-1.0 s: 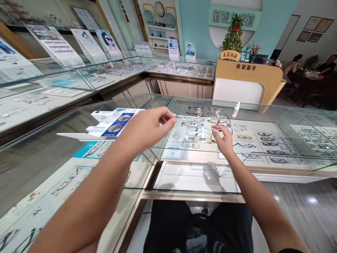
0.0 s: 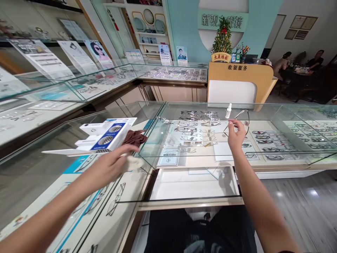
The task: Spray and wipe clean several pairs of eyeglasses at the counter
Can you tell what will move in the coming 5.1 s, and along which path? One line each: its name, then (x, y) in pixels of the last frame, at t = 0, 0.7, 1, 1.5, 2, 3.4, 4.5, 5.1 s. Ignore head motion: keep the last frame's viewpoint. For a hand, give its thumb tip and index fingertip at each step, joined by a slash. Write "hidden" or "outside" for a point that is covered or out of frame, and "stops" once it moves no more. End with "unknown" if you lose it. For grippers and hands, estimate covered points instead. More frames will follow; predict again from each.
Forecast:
dark half-rim eyeglasses: (237, 124) (247, 131) (248, 131) (223, 130) (209, 134) (208, 134) (212, 132) (213, 131)
small white spray bottle: (229, 111) (229, 111) (227, 104) (186, 127) (181, 136) hidden (158, 126) (158, 129)
beige cleaning cloth: (132, 164) hidden hidden hidden hidden hidden hidden (142, 120)
left hand: (127, 156)/(136, 156) (232, 115)/(227, 111) (229, 107)/(229, 107) (190, 135)/(187, 131) (173, 120)/(183, 143) (200, 138)/(191, 152) (164, 126)/(160, 130) (151, 116)/(140, 107)
right hand: (230, 122)/(228, 123) (237, 125)/(235, 125) (238, 125)/(236, 125) (215, 129)/(213, 130) (200, 138)/(200, 140) (203, 135)/(202, 136) (208, 131)/(208, 134) (210, 131)/(208, 133)

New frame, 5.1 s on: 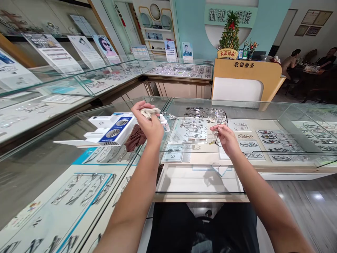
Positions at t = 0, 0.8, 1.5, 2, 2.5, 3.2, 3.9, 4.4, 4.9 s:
beige cleaning cloth: (150, 113) (199, 134) (209, 138) (207, 137) (202, 139) (206, 137) (206, 139) (207, 141) (208, 143)
left hand: (158, 111)/(147, 101) (201, 130)/(201, 122) (213, 147)/(211, 128) (204, 132)/(208, 134) (198, 124)/(198, 133) (198, 126)/(192, 124) (200, 132)/(199, 129) (203, 135)/(200, 134) (204, 144)/(202, 141)

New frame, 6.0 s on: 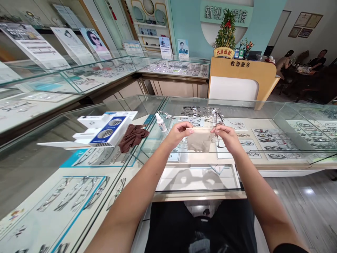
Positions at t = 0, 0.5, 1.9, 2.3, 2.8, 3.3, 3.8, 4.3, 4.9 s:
dark half-rim eyeglasses: (217, 126) (217, 125) (218, 125) (218, 126) (215, 126) (210, 131) stops
beige cleaning cloth: (199, 140) (198, 137) (202, 139) (202, 141) (194, 140) (196, 147) (197, 147) (198, 144) (193, 142)
left hand: (195, 130)/(190, 133) (194, 124)/(189, 125) (196, 130)/(191, 132) (197, 135)/(191, 136) (196, 129)/(190, 129) (202, 136)/(195, 135) (202, 134)/(198, 134) (201, 132)/(198, 133) (193, 125)/(187, 129)
right hand: (213, 130)/(213, 133) (211, 130)/(210, 133) (211, 131)/(211, 136) (211, 131)/(212, 136) (208, 132)/(207, 136) (203, 139)/(201, 141) (203, 136)/(200, 140) (204, 134)/(201, 138) (202, 137)/(203, 141)

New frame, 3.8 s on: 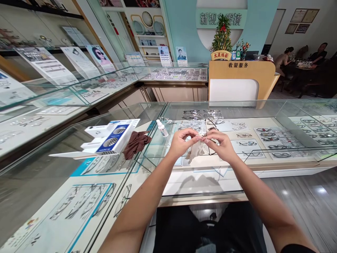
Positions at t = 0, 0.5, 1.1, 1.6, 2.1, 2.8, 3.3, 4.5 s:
dark half-rim eyeglasses: (210, 133) (211, 133) (211, 132) (215, 127) (217, 128) (215, 128) (214, 122) (214, 129)
beige cleaning cloth: (197, 150) (198, 147) (194, 145) (196, 141) (197, 143) (196, 143) (201, 145) (208, 148)
left hand: (202, 137)/(198, 137) (201, 135)/(199, 136) (192, 129)/(187, 132) (187, 126)/(180, 125) (195, 123)/(190, 119) (197, 124)/(192, 120) (206, 129)/(201, 123) (212, 137)/(212, 136)
right hand: (203, 139)/(201, 143) (204, 137)/(201, 141) (202, 139)/(203, 144) (210, 133)/(211, 140) (212, 127)/(213, 131) (211, 126)/(209, 129) (207, 125)/(206, 128) (211, 129)/(203, 132)

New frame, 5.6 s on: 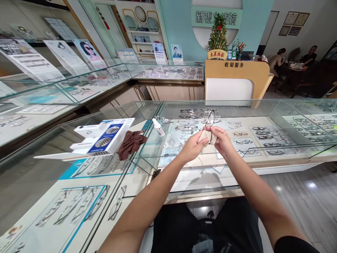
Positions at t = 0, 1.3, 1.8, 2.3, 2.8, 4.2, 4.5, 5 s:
dark half-rim eyeglasses: (210, 124) (203, 136) (200, 138) (199, 137) (200, 135) (205, 95) (198, 104) (200, 104)
beige cleaning cloth: (207, 142) (195, 142) (193, 147) (192, 142) (194, 146) (175, 108) (167, 111) (157, 109)
left hand: (211, 137)/(209, 136) (196, 127)/(198, 133) (198, 128)/(197, 135) (203, 131)/(197, 133) (200, 131)/(201, 129) (201, 116)/(183, 69) (203, 122)/(190, 88) (195, 116)/(174, 86)
right hand: (210, 127)/(206, 129) (201, 138)/(203, 143) (198, 142)/(198, 147) (199, 142)/(198, 147) (204, 139)/(202, 144) (216, 83)/(222, 93) (206, 100)/(215, 118) (249, 116)/(224, 90)

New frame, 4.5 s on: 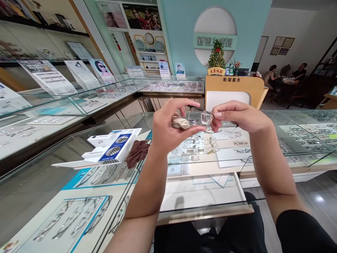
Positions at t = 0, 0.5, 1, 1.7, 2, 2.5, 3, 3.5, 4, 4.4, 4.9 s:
dark half-rim eyeglasses: (205, 117) (207, 118) (211, 115) (208, 108) (205, 108) (205, 107) (207, 104) (205, 105) (206, 105) (208, 106) (201, 105)
beige cleaning cloth: (180, 123) (173, 122) (172, 126) (167, 122) (169, 123) (170, 122) (166, 119) (164, 118) (165, 119) (166, 118) (162, 123)
left hand: (209, 131)/(199, 106) (202, 127)/(187, 104) (196, 125)/(188, 110) (193, 118)/(184, 105) (195, 118)/(183, 103) (196, 118)/(183, 105) (191, 115)/(180, 97) (190, 117)/(178, 98) (191, 115)/(180, 97) (190, 115)/(181, 98) (192, 117)/(174, 98)
right hand: (212, 115)/(218, 128) (245, 127)/(225, 107) (226, 126)/(230, 108) (223, 118)/(229, 104) (223, 117)/(224, 104) (223, 114)/(228, 103) (221, 115)/(236, 98) (220, 116)/(233, 98) (221, 116)/(233, 98) (221, 117)/(235, 98) (221, 115)/(229, 100)

